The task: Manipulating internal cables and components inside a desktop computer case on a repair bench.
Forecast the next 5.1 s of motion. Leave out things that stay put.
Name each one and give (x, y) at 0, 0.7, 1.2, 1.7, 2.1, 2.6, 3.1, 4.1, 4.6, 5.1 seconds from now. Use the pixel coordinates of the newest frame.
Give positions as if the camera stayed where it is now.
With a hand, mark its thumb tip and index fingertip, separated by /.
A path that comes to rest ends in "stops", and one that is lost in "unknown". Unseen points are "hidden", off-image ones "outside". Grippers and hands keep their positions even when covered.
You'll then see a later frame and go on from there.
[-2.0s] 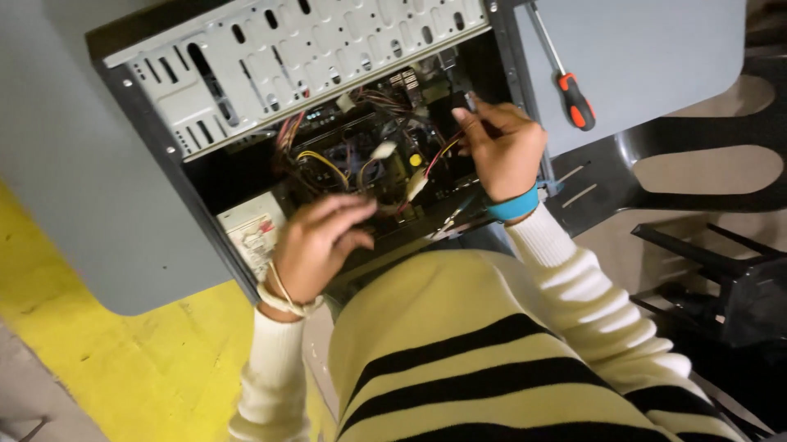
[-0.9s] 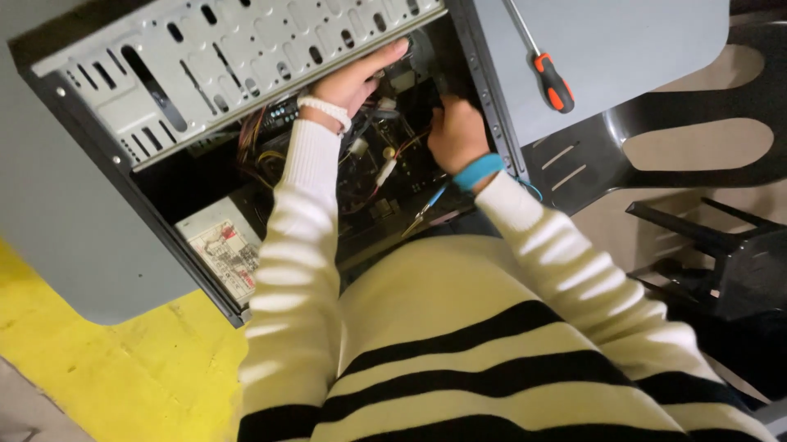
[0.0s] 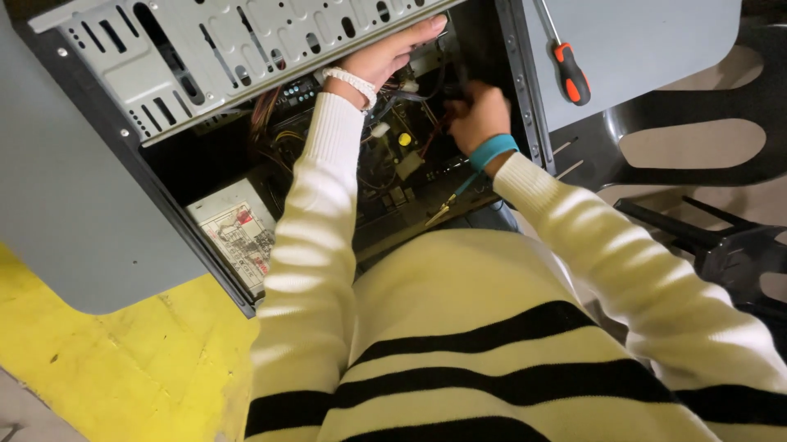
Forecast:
multicolored power cable with connectors: (421, 152) (405, 128) (403, 127) (403, 127) (401, 141) (402, 115) stops
left hand: (438, 27)/(445, 11) (434, 31)/(440, 10) (434, 30)/(441, 14) (431, 32)/(440, 16) (430, 28)/(439, 17) (427, 26)/(434, 9) (429, 29)/(439, 14) (431, 31)/(439, 19) (433, 33)/(441, 17) (408, 81)/(379, 60)
right hand: (456, 104)/(460, 101) (429, 64)/(435, 81) (428, 61)/(434, 78) (427, 63)/(438, 79) (434, 83)/(434, 97) (428, 62)/(442, 62) (433, 56)/(441, 64) (426, 66)/(435, 58) (431, 57)/(440, 77) (445, 78)/(443, 75)

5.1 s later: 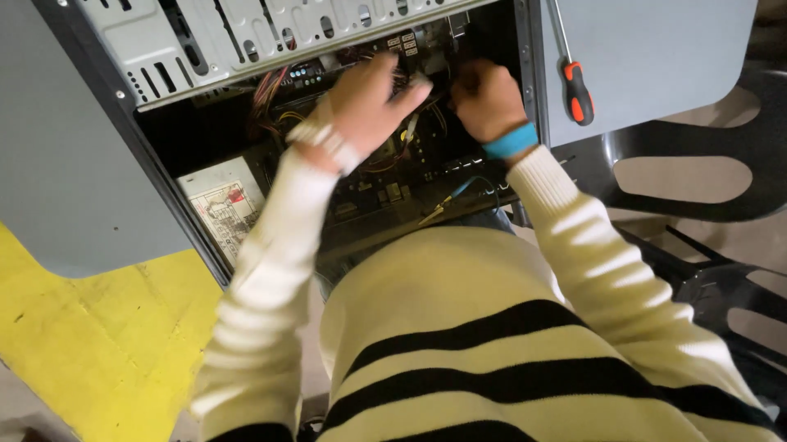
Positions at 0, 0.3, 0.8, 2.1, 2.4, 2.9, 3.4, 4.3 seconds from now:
open desktop computer case: (301, 83) (301, 83) (331, 79) (324, 71) stops
multicolored power cable with connectors: (414, 120) (415, 125) (415, 125) (408, 127) (347, 73) (372, 152) (333, 84) (408, 119)
left hand: (426, 83)/(397, 57) (155, 170)/(96, 148) (195, 202)/(154, 170) (342, 150)/(343, 138) (317, 67)/(303, 70) (348, 156)/(334, 154) (166, 310)/(165, 295) (344, 188)/(394, 157)
right hand: (459, 84)/(457, 80) (467, 93)/(463, 80) (514, 135)/(544, 88) (563, 74)/(587, 49) (781, 62)/outside (428, 167)/(417, 122) (366, 77)/(369, 75) (441, 173)/(434, 156)

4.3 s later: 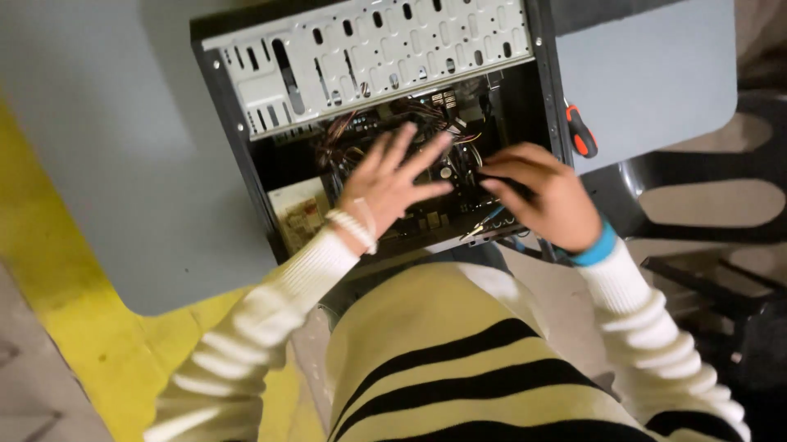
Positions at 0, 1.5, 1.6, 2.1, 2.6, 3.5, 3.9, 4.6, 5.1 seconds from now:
multicolored power cable with connectors: (457, 142) (457, 142) (457, 142) (457, 142) (457, 142) (444, 158) stops
left hand: (398, 209)/(442, 180) (391, 166)/(378, 138) (407, 127)/(384, 86) (277, 50)/(232, 6) (274, 58)/(234, 9) (443, 97)/(420, 15) (485, 103)/(497, 25) (463, 83)/(484, 49) (488, 90)/(494, 84)
right hand: (487, 186)/(481, 172) (483, 133)/(503, 106) (475, 118)/(505, 92) (459, 92)/(483, 110) (457, 95)/(481, 111) (468, 128)/(486, 119) (482, 156)/(489, 142) (476, 108)/(488, 104) (483, 108)/(488, 108)

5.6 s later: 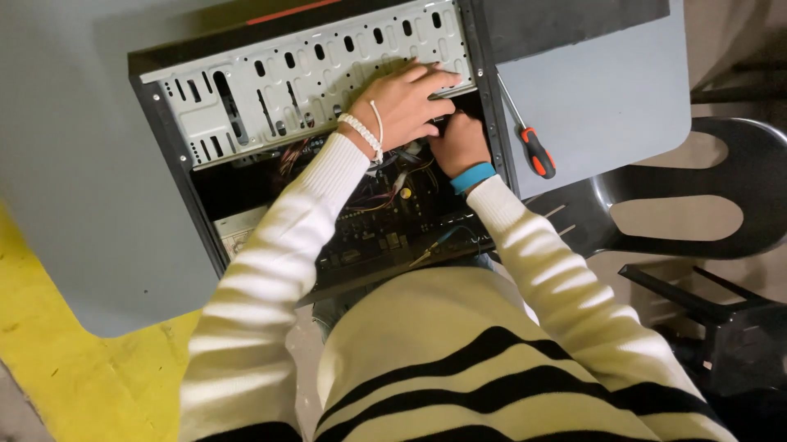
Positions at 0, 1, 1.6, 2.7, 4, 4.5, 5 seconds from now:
multicolored power cable with connectors: (401, 180) (402, 180) (403, 178) (404, 178) (402, 191) (396, 203) (407, 201)
left hand: (433, 134)/(447, 107) (436, 122)/(452, 87) (440, 125)/(452, 88) (443, 124)/(457, 90) (444, 120)/(444, 107) (435, 117)/(454, 100) (267, 225)/(229, 156)
right hand: (437, 132)/(450, 127) (438, 124)/(449, 117) (439, 124)/(448, 127) (438, 132)/(441, 121) (431, 132)/(441, 136) (439, 152)/(442, 149) (490, 151)/(472, 147)

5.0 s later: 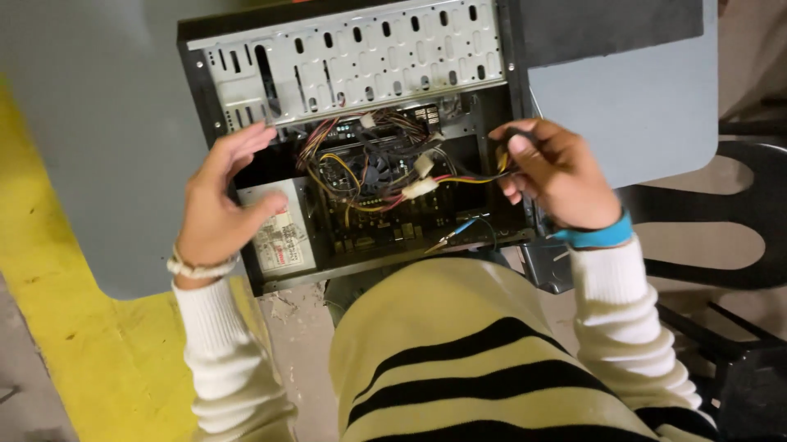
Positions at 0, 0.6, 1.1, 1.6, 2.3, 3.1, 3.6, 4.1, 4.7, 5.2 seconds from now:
multicolored power cable with connectors: (430, 184) (326, 151) (260, 205) (308, 228) (331, 264) hidden hidden hidden hidden hidden
black SATA data cable: hidden hidden hidden (432, 121) (430, 126) (459, 215) (422, 186) (431, 211) (432, 207) (438, 210)
left hand: (294, 192)/(267, 120) (328, 151)/(334, 135) (257, 221)/(272, 217) (333, 220)/(336, 213) (346, 263)/(349, 252) (420, 237)/(438, 227) (431, 131)/(428, 131) (433, 116)/(430, 112) (422, 120)/(429, 116) (425, 116)/(430, 118)
right hand: (518, 140)/(499, 136) (407, 114)/(367, 89) (443, 160)/(445, 155) (441, 139)/(441, 145) (438, 142)/(440, 149) (438, 139)/(431, 132) (413, 178)/(419, 152) (430, 152)/(429, 159) (428, 139)/(443, 140) (435, 139)/(441, 148)

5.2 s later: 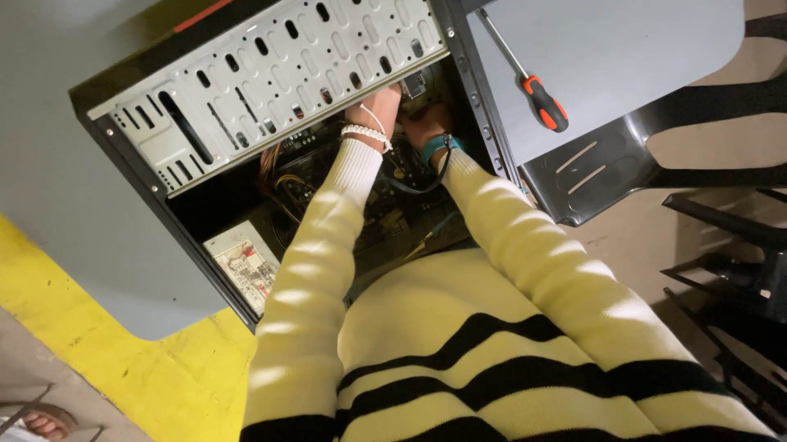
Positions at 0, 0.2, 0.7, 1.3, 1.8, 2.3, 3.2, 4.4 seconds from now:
black SATA data cable: (416, 192) (414, 194) (414, 188) (400, 182) (398, 188) (391, 170) (328, 381) (661, 45)
left hand: (376, 93)/(384, 93) (375, 97)/(379, 106) (376, 111)/(371, 111) (375, 111)/(373, 114) (370, 108)/(374, 117) (387, 111)/(378, 107) (240, 205)/(242, 224) (579, 154)/(575, 152)
right hand: (396, 114)/(406, 121) (392, 112)/(416, 116) (387, 114)/(405, 112) (388, 114)/(413, 114) (391, 114)/(403, 123) (382, 111)/(407, 115) (320, 434)/(272, 333) (652, 67)/(656, 40)

